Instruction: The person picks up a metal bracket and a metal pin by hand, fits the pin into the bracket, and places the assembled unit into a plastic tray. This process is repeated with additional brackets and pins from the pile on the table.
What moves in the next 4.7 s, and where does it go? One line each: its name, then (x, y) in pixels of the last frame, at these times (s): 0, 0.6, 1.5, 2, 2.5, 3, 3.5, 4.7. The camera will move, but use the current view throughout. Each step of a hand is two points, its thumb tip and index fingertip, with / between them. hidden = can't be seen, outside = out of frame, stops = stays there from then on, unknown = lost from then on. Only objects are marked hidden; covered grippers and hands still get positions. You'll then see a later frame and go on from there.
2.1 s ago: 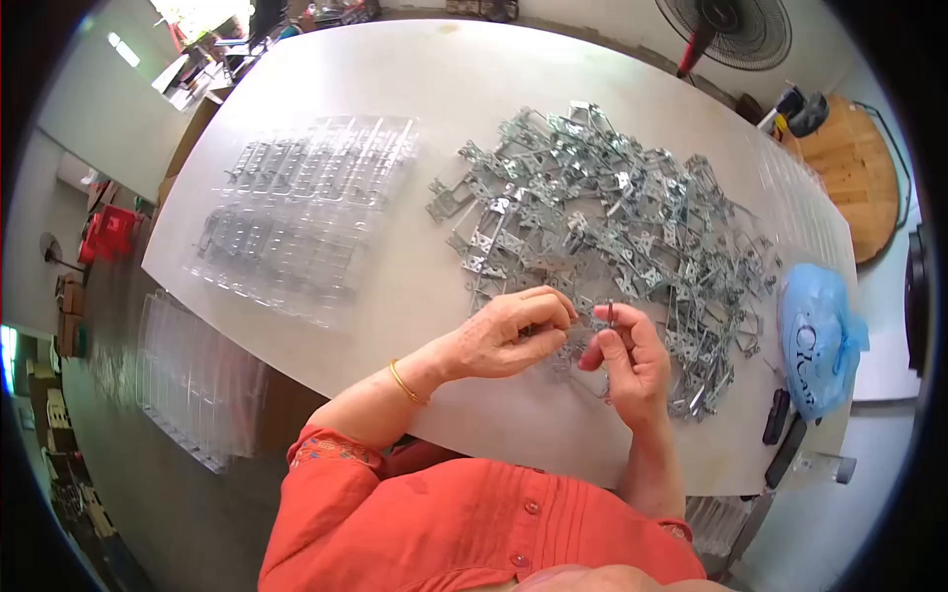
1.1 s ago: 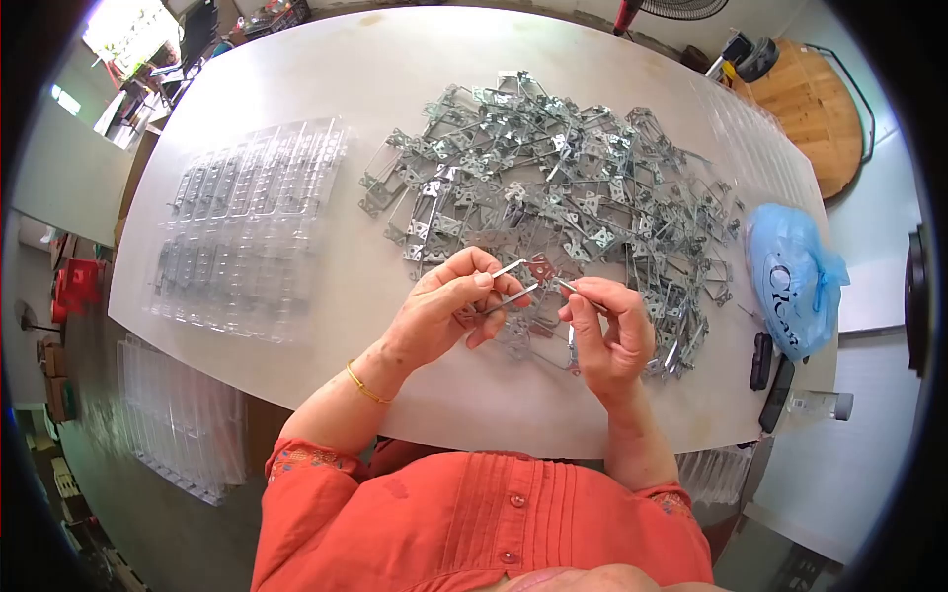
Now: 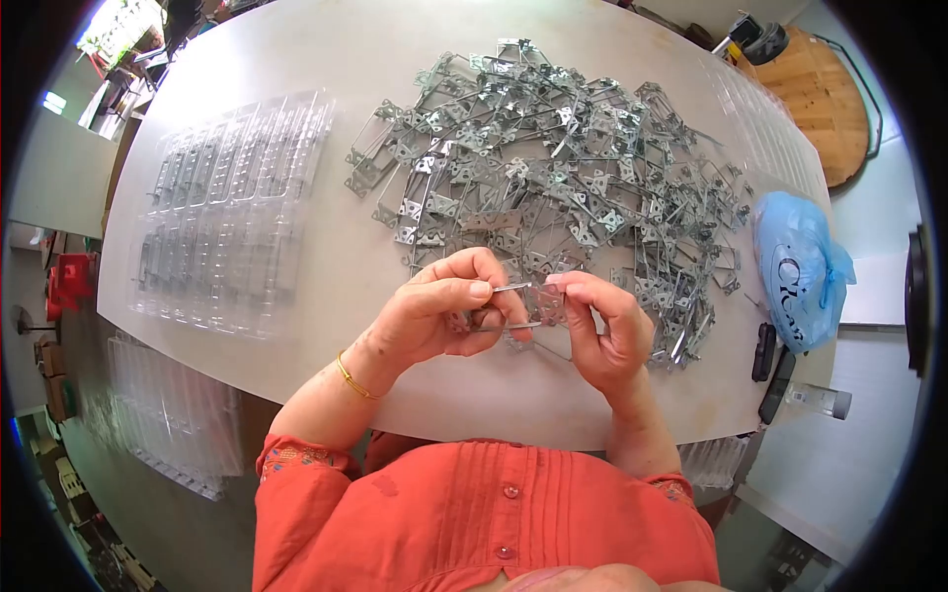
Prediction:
metal bracket: (511, 305) (519, 285) (535, 289) (533, 285) (527, 273) (533, 274) (539, 270) (196, 188)
thin metal pin: (558, 293) (567, 278) (575, 291) (574, 285) (595, 266) (601, 264) (613, 264) (601, 275)
left hand: (481, 280)/(490, 292) (505, 292)/(513, 291) (511, 317)/(510, 292) (519, 315)/(522, 277) (501, 284)/(502, 262) (502, 290)/(498, 282) (502, 287)/(499, 278) (190, 179)/(192, 183)
right hand: (563, 298)/(576, 287) (569, 298)/(573, 287) (575, 297)/(569, 296) (585, 290)/(582, 280) (603, 277)/(601, 271) (608, 282)/(602, 269) (624, 278)/(617, 261) (608, 291)/(605, 276)

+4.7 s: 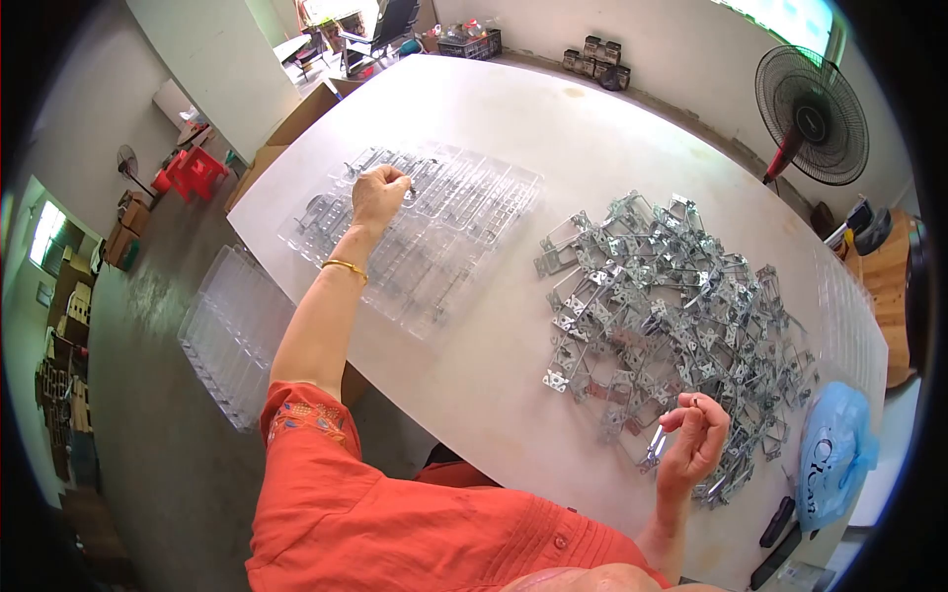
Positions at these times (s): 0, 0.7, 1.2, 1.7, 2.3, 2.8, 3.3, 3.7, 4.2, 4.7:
thin metal pin: (693, 400) (686, 400) (685, 397) (635, 403) (516, 461) stops
left hand: (407, 179)/(405, 183) (418, 183)/(409, 189) (502, 235)/(503, 232) (575, 319)/(574, 308) (607, 263)/(603, 237) (610, 239)/(609, 239) (610, 253)/(610, 252) (619, 267)/(625, 265) (611, 286)/(616, 282) (605, 289)/(609, 282)
right hand: (693, 412)/(696, 401) (687, 413)/(688, 401) (686, 410)/(692, 404) (630, 423)/(639, 406) (529, 472)/(532, 465) stops

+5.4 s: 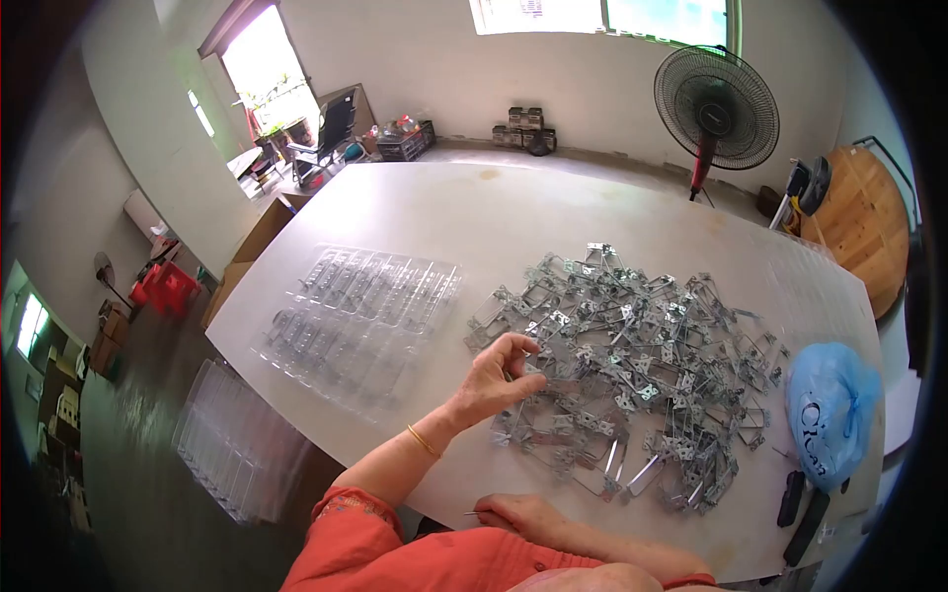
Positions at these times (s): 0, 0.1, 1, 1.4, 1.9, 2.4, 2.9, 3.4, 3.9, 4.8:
metal bracket: (530, 364) (536, 379) (543, 430) (542, 440) (537, 440) (536, 430) (531, 418) (530, 433) (524, 430) (528, 416)
thin metal pin: (472, 514) (472, 514) (574, 424) (575, 433) (566, 436) (575, 432) (575, 443) (555, 458) (553, 464) (565, 453)
left hand: (544, 381)/(539, 351) (548, 400)/(547, 370) (529, 444)/(545, 421) (533, 455)/(554, 427) (535, 453)/(558, 423) (540, 444)/(556, 399) (529, 435)/(545, 400) (512, 434)/(543, 402) (510, 433)/(547, 409) (516, 400)/(553, 395)
right hand: (484, 520)/(481, 511) (483, 520)/(481, 511) (581, 430)/(582, 425) (580, 441)/(580, 434) (573, 445)/(572, 436) (580, 444)/(580, 433) (582, 451)/(582, 441) (565, 463)/(566, 453) (558, 467)/(557, 456) (566, 462)/(566, 451)

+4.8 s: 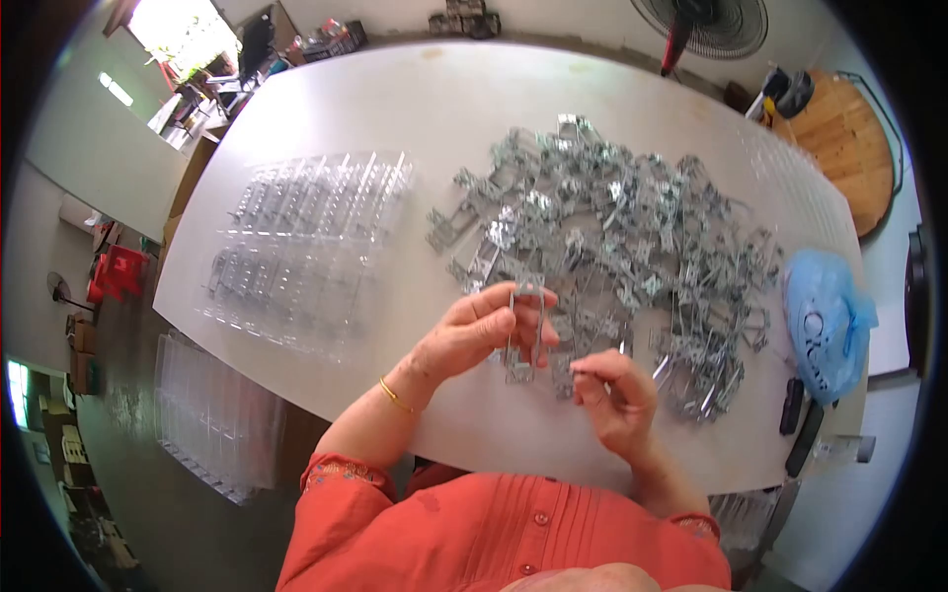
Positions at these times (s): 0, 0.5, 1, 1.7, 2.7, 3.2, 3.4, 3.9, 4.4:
metal bracket: (524, 330) (531, 357) (539, 366) (544, 370) (540, 396) (536, 370) (531, 354) (542, 366) (535, 369)
thin metal pin: (575, 371) (582, 350) (574, 352) (568, 359) (565, 381) (618, 349) (608, 347) (579, 350) (572, 356)
left hand: (509, 314)/(550, 298) (531, 343)/(568, 323) (547, 370)/(572, 337) (548, 395)/(568, 344) (537, 423)/(562, 386) (543, 376)/(568, 353) (528, 340)/(565, 330) (538, 360)/(570, 341) (538, 376)/(559, 350)
right hand: (577, 382)/(577, 370) (589, 366)/(585, 350) (582, 371)/(584, 355) (574, 380)/(581, 361) (568, 394)/(575, 390) (616, 359)/(614, 357) (604, 363)/(602, 357) (583, 367)/(584, 361) (580, 373)/(584, 366)

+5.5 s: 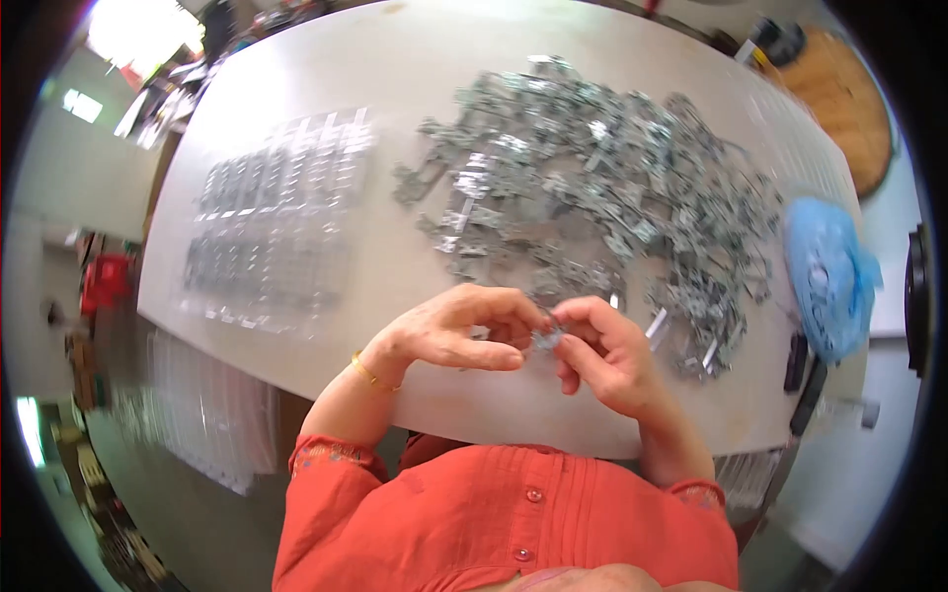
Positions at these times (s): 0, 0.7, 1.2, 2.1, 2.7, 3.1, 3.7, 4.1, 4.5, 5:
metal bracket: (521, 334) (504, 393) (517, 362) (511, 335) (518, 335) (526, 341) (533, 361) (529, 374) (523, 384) (513, 286)
thin metal pin: (557, 326) hidden hidden (569, 326) (557, 318) (559, 325) (551, 359) (553, 343) (556, 328) (558, 309)
left hand: (520, 354)/(536, 318) (507, 421)/(534, 395) (511, 365)/(535, 339) (510, 316)/(547, 299) (521, 329)/(550, 311) (528, 362)/(550, 324) (521, 396)/(537, 361) (522, 402)/(530, 370) (522, 417)/(549, 378) (496, 305)/(514, 239)
right hand: (562, 342)/(555, 321) (581, 327)/(584, 331) (576, 350)/(581, 327) (585, 336)/(587, 327) (568, 336)/(577, 326) (562, 342)/(575, 318) (567, 366)/(544, 349) (552, 362)/(545, 359) (590, 318)/(585, 320) (569, 331)/(565, 327)

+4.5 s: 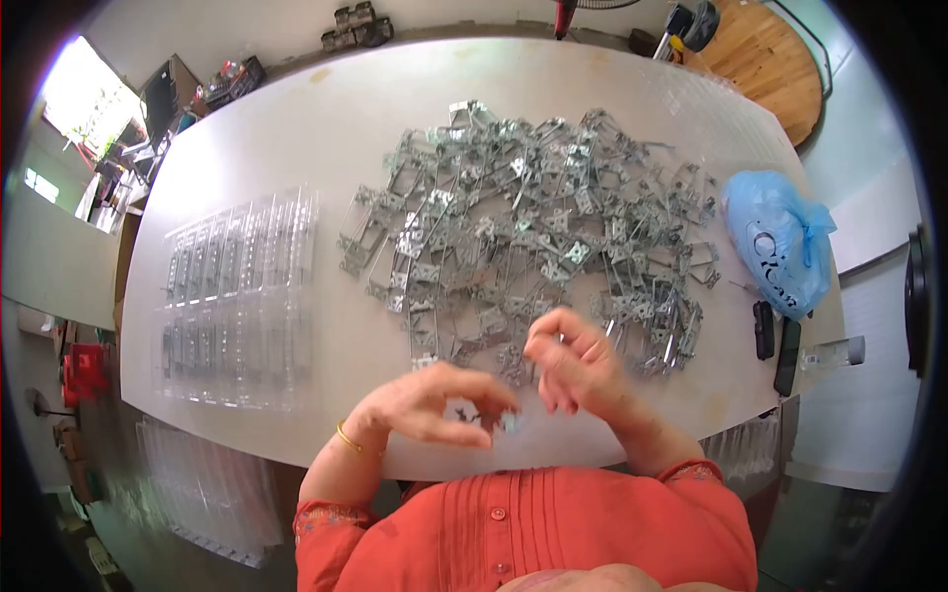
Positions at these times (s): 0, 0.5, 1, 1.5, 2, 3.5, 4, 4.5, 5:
metal bracket: (486, 419) (453, 334) (480, 351) (486, 341) (485, 347) (482, 369) (479, 341) (474, 342) (488, 341)
thin metal pin: (503, 363) (503, 346) (530, 341) (544, 332) (530, 334) (517, 355) (532, 331) (527, 336) (523, 333)
left hand: (490, 448)/(509, 409) (441, 354)/(448, 292) (444, 347)/(471, 320) (461, 333)/(471, 348) (469, 344)/(476, 356) (484, 387)/(486, 389) (463, 344)/(469, 354) (460, 344)/(466, 357) (470, 371)/(470, 378)
right hand: (533, 347)/(529, 350) (517, 363)/(512, 360) (526, 354)/(535, 346) (544, 343)/(554, 331) (539, 348)/(555, 334) (527, 360)/(525, 347) (546, 340)/(557, 326) (535, 352)/(543, 346) (529, 352)/(538, 338)

